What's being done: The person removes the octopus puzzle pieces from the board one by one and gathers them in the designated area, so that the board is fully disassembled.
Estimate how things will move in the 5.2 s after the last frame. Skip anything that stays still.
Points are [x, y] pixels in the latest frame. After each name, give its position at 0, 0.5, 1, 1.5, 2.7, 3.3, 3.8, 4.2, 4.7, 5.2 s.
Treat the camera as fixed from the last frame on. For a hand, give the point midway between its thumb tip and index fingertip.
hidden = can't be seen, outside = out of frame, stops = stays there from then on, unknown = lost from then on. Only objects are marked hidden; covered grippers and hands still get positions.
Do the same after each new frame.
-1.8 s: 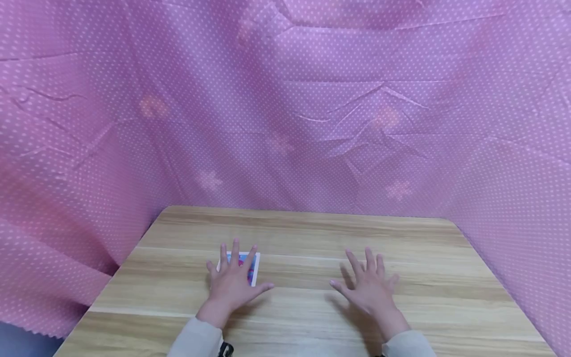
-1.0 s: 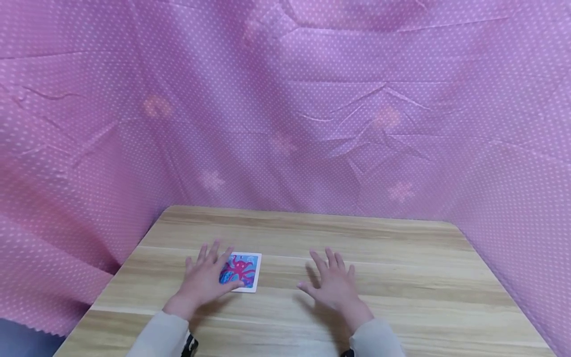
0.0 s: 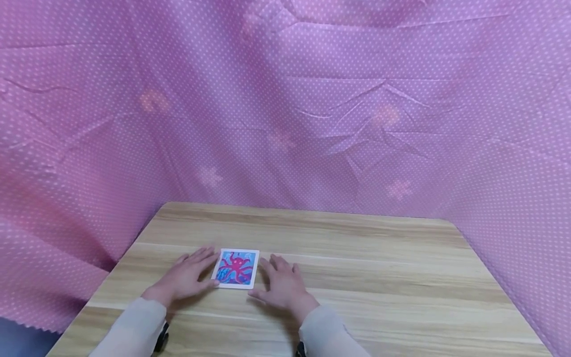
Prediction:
octopus puzzle board with white frame: [236, 269] [236, 269] [239, 270] [249, 275] [294, 292] [308, 298] [309, 300] [310, 300] [318, 315] [318, 315]
blue corner puzzle piece with pink tentacle: hidden hidden hidden hidden [282, 280] [295, 285] [297, 286] [299, 287] [301, 294] [301, 294]
blue puzzle piece with octopus head top: hidden hidden hidden hidden [295, 280] [308, 285] [310, 287] [311, 288] [316, 295] [316, 295]
light blue corner puzzle piece: hidden hidden hidden hidden [306, 281] [320, 287] [322, 290] [324, 291] [329, 299] [329, 299]
blue and pink edge puzzle piece: hidden hidden hidden hidden [281, 292] [295, 298] [297, 300] [298, 301] [303, 309] [303, 309]
pink octopus body puzzle piece: hidden hidden hidden hidden [294, 293] [307, 299] [309, 301] [310, 302] [317, 312] [317, 312]
blue and magenta tentacle puzzle piece: hidden hidden hidden hidden [306, 294] [320, 301] [322, 303] [323, 304] [331, 314] [331, 314]
left hand: [215, 267] [214, 270] [217, 272] [229, 278] [272, 297] [286, 303] unknown
right hand: [251, 273] [247, 277] [251, 279] [262, 284] [309, 303] [323, 311] [322, 315] [324, 317] [324, 309] [300, 289]

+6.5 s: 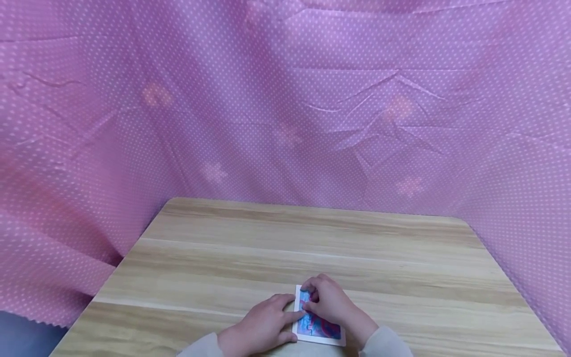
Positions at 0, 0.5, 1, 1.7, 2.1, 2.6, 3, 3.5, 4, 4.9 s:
blue corner puzzle piece with pink tentacle: [305, 297] [305, 295] [307, 293] [340, 281] [350, 281] [351, 280] [351, 281] hidden hidden [353, 282]
left hand: [299, 324] [299, 323] [300, 323] [301, 322] [301, 322] [301, 321] [301, 321] [303, 320] [312, 324] [313, 326]
right hand: [298, 297] [298, 296] [301, 291] [335, 277] [345, 277] [348, 277] [347, 274] [326, 279] [314, 287] [310, 298]

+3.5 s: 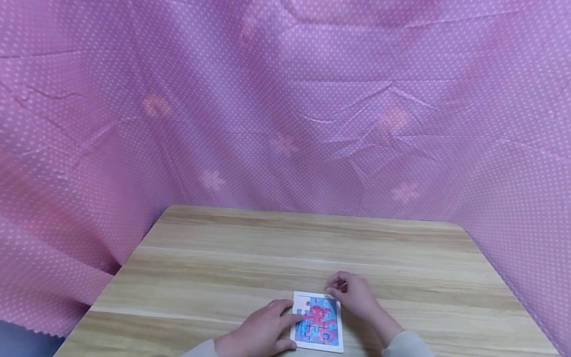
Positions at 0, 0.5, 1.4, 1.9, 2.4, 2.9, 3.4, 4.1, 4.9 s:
blue puzzle piece with octopus head top: [317, 303] [317, 303] [317, 303] [315, 306] [315, 305] [322, 297] [350, 290] [366, 290] [363, 294]
left hand: [299, 330] [308, 334] [309, 336] [307, 338] [306, 337] [306, 338] [307, 338] [307, 333] [306, 337]
right hand: [322, 287] [310, 296] [306, 307] [305, 308] [308, 305] [315, 295] [343, 286] [363, 288] [360, 289]

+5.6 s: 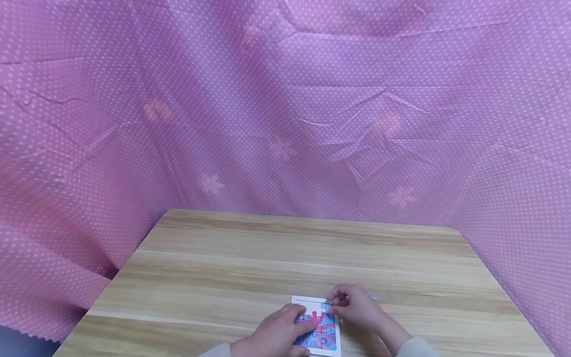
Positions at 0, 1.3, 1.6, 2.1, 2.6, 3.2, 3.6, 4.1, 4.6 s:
light blue corner puzzle piece: [327, 309] [329, 308] [328, 306] [344, 302] [375, 304] [387, 302] stops
right hand: [323, 305] [319, 312] [322, 306] [339, 297] [369, 296] [382, 296] [382, 295] [373, 291] [335, 296]

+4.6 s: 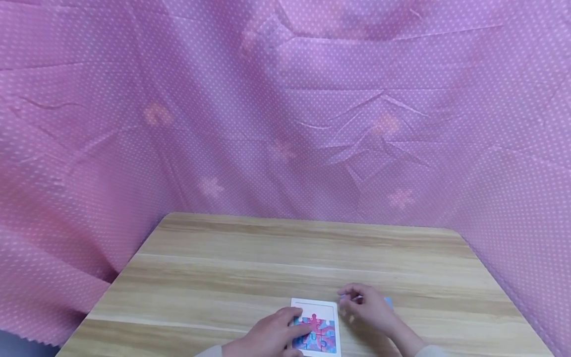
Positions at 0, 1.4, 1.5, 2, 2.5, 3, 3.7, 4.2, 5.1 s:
blue and pink edge puzzle piece: [301, 323] [301, 323] [301, 325] [302, 322] [317, 314] [342, 317] [349, 321] stops
left hand: [307, 341] [294, 349] [294, 349] [294, 349] [296, 348] [295, 354] [294, 352] [295, 349] [305, 345]
right hand: [334, 298] [301, 325] [302, 324] [302, 319] [316, 309] [341, 313] [351, 318] [343, 310] [315, 321]

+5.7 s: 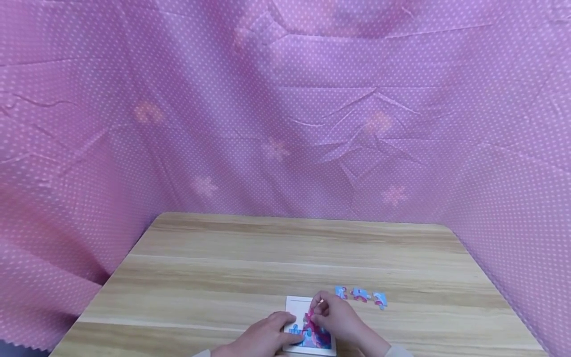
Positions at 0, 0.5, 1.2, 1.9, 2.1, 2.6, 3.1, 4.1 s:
pink octopus body puzzle piece: [310, 317] [317, 316] [356, 310] [359, 317] [362, 320] hidden hidden hidden
left hand: [299, 341] [299, 342] [300, 340] [299, 346] [301, 349] [304, 350] [315, 340] [312, 338]
right hand: [307, 314] [315, 308] [352, 302] [357, 308] [356, 309] [335, 310] [323, 313] [323, 319]

